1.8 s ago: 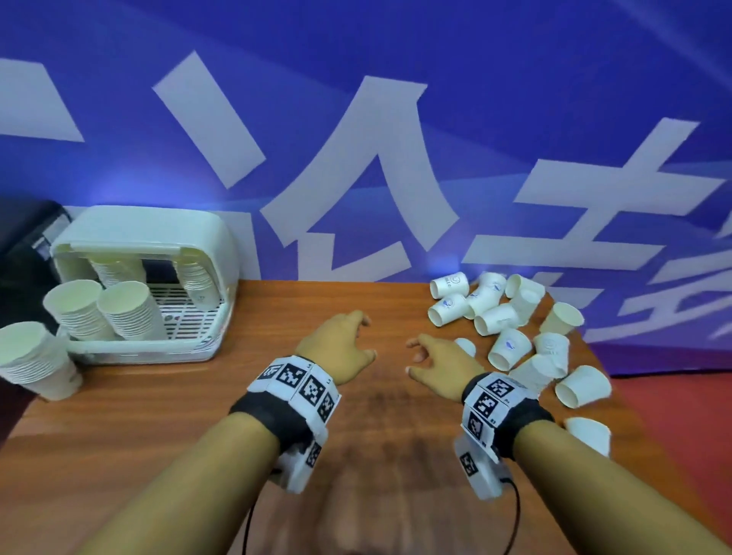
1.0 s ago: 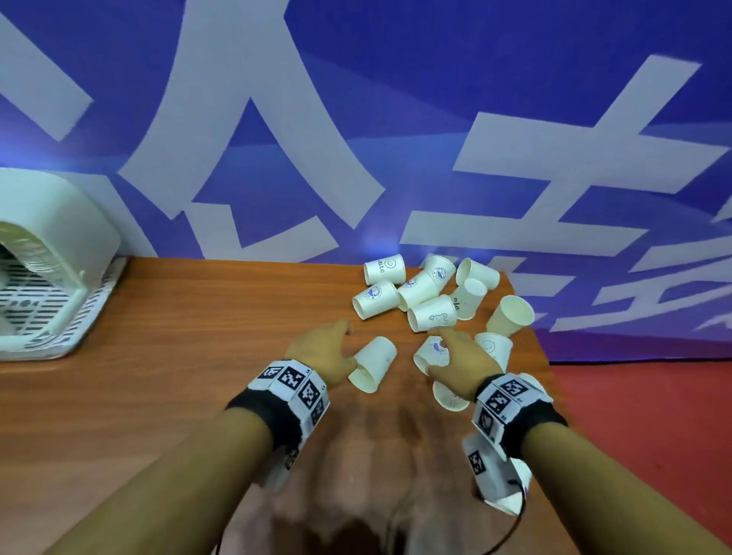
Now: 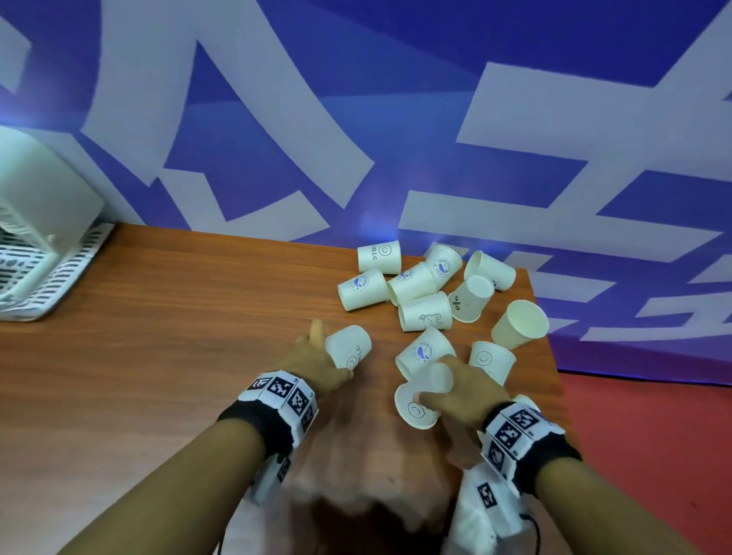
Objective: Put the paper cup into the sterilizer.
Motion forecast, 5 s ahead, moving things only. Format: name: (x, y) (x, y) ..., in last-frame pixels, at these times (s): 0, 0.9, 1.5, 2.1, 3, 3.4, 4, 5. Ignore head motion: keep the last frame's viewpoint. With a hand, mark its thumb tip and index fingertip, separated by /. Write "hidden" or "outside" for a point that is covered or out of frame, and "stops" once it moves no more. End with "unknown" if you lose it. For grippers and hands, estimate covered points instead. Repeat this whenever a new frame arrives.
white paper cup with dark print: (349, 347) (14, 272) outside outside outside outside outside outside
white paper cup: (422, 396) (134, 265) (36, 246) outside outside outside outside outside
left hand: (349, 373)/(324, 339) (18, 282)/(27, 220) outside outside outside outside outside outside
right hand: (417, 395)/(434, 370) (131, 310)/(164, 246) (31, 279)/(81, 211) outside outside outside outside outside

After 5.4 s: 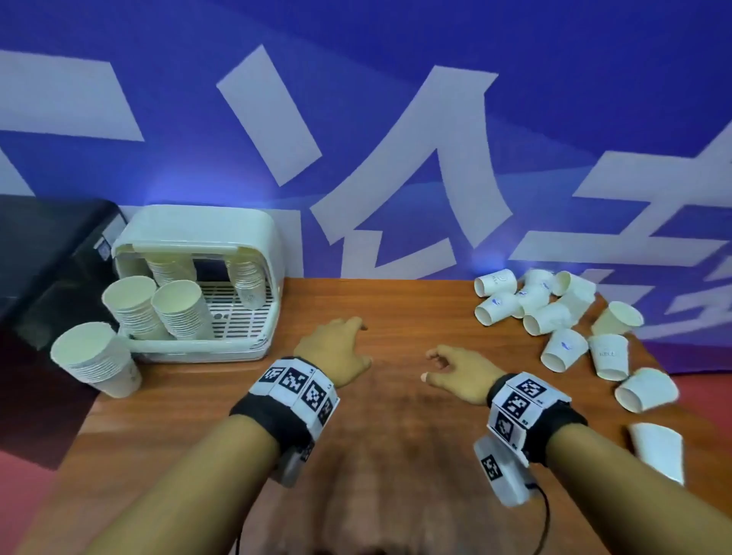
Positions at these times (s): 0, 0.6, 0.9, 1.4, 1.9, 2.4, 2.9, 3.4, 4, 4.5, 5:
white paper cup with blue logo: (564, 349) (564, 349) (564, 349) (564, 349) (569, 345) (562, 351) (566, 341) (557, 305) (450, 332) (382, 341) (273, 322)
white HELLO paper cup: (610, 356) (610, 356) (610, 356) (610, 356) (616, 354) (602, 361) (610, 344) (613, 328) (522, 345) (456, 339) (353, 325)
left hand: (375, 358)/(367, 326) (480, 354)/(466, 325) (527, 329)/(513, 303) (591, 350)/(569, 329) (590, 350)/(567, 324) (585, 356)/(555, 326) (594, 354)/(560, 321) (583, 323)/(547, 280) (462, 341)/(435, 294) (396, 366)/(366, 326) (276, 340)/(262, 297)
right hand: (419, 375)/(423, 356) (528, 368)/(526, 347) (562, 345)/(555, 328) (622, 350)/(611, 337) (623, 342)/(617, 331) (600, 348)/(601, 350) (610, 340)/(607, 339) (605, 316)/(603, 323) (515, 345)/(514, 310) (449, 345)/(453, 309) (351, 333)/(361, 302)

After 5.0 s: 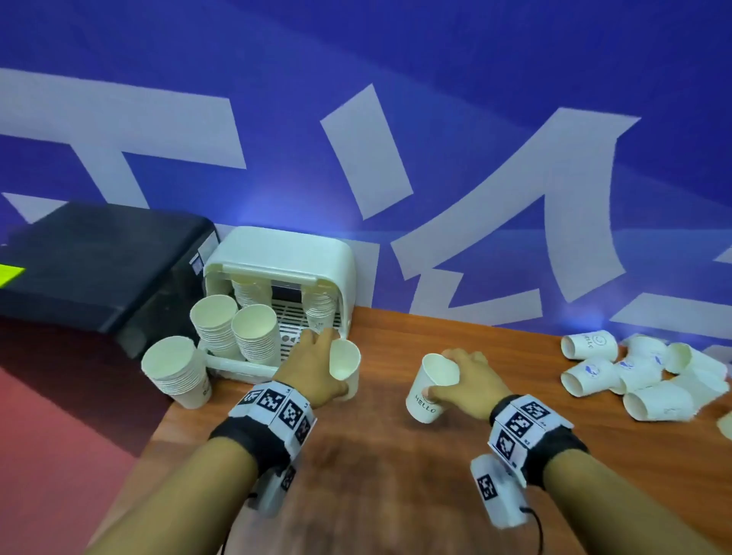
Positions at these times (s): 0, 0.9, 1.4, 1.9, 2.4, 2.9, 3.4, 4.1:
white paper cup with blue logo: (344, 366) (323, 350) (314, 354) stops
white HELLO paper cup: (431, 388) (388, 381) (354, 355) (307, 339) (308, 346) stops
left hand: (346, 389)/(336, 337) (311, 358)/(323, 323) (309, 340)/(313, 303) (269, 322)/(270, 289) (269, 323)/(269, 290) (299, 327)/(304, 290) (407, 396)/(406, 348) (577, 472)/(557, 420)
right hand: (426, 394)/(439, 357) (379, 386)/(400, 356) (346, 367)/(360, 325) (296, 348)/(310, 308) (295, 361)/(312, 321) (347, 370)/(363, 336) (462, 437)/(469, 397) (660, 498)/(650, 452)

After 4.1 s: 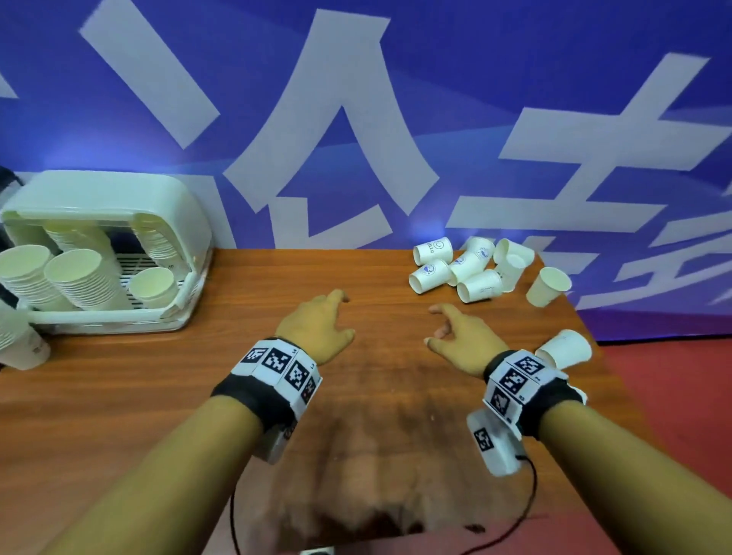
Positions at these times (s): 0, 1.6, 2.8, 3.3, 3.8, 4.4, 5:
white paper cup with blue logo: (579, 396) (549, 423) (378, 307) (319, 313) (209, 277) (121, 293) (110, 251)
white paper cup with black lettering: (565, 349) (557, 346) (462, 298) (393, 302) (300, 292) (217, 281) (227, 280)
left hand: (357, 329)/(350, 295) (572, 381)/(547, 372) (397, 294)/(371, 274) (334, 286)/(299, 271) (199, 256)/(187, 251) (117, 273)/(103, 263) (108, 249)/(96, 217)
right hand: (424, 336)/(426, 307) (570, 333)/(573, 335) (452, 298)/(455, 258) (391, 293)/(397, 262) (285, 285)/(300, 246) (202, 262)/(229, 238) (200, 274)/(234, 237)

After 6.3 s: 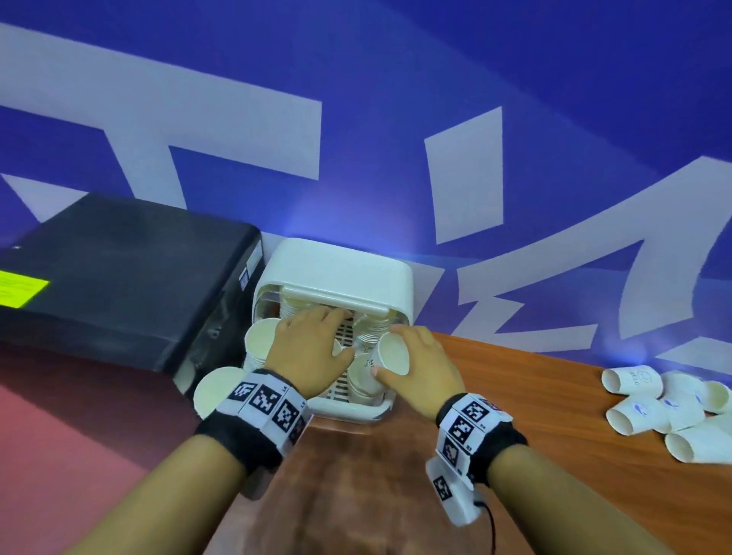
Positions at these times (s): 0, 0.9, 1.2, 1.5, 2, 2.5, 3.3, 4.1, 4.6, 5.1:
white paper cup with black lettering: (389, 356) (373, 373) stops
white paper cup with blue logo: (635, 414) (635, 414) (635, 414) (635, 414) (635, 414) (635, 414) (647, 413) (616, 415) (655, 400) (685, 401)
white paper cup with cartoon drawing: (699, 443) (699, 443) (699, 443) (699, 443) (699, 443) (699, 443) (694, 442) (666, 452) (705, 429) (717, 417)
left hand: (356, 341)/(348, 308) (355, 346)/(353, 315) (391, 367)/(389, 336) (492, 394)/(485, 358) (693, 500)/(670, 459) (706, 480)/(684, 443) (709, 430)/(685, 401) (667, 428)/(638, 395) (720, 430)/(685, 383) outside/(723, 386)
right hand: (373, 367)/(387, 325) (387, 388)/(389, 355) (457, 408)/(459, 386) (538, 439)/(534, 414) (696, 506)/(681, 478) outside outside (716, 460)/(687, 422) outside outside

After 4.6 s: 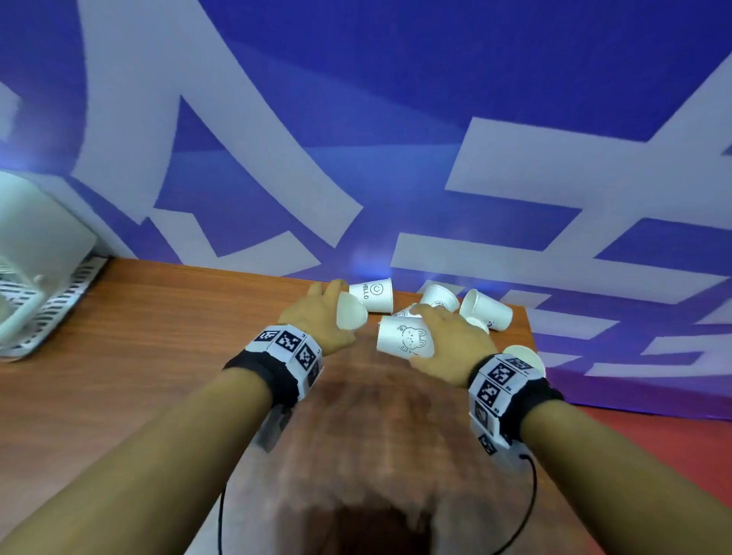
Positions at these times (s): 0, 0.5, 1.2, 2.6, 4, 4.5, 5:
white paper cup with blue logo: (350, 311) (276, 301) (42, 311) outside outside hidden hidden
white paper cup with cartoon drawing: (405, 338) (349, 321) (131, 326) outside outside outside hidden
left hand: (356, 332)/(344, 286) (262, 330)/(256, 273) outside outside outside outside outside
right hand: (409, 356)/(412, 311) (340, 354)/(354, 288) (69, 353)/(100, 272) outside outside outside outside

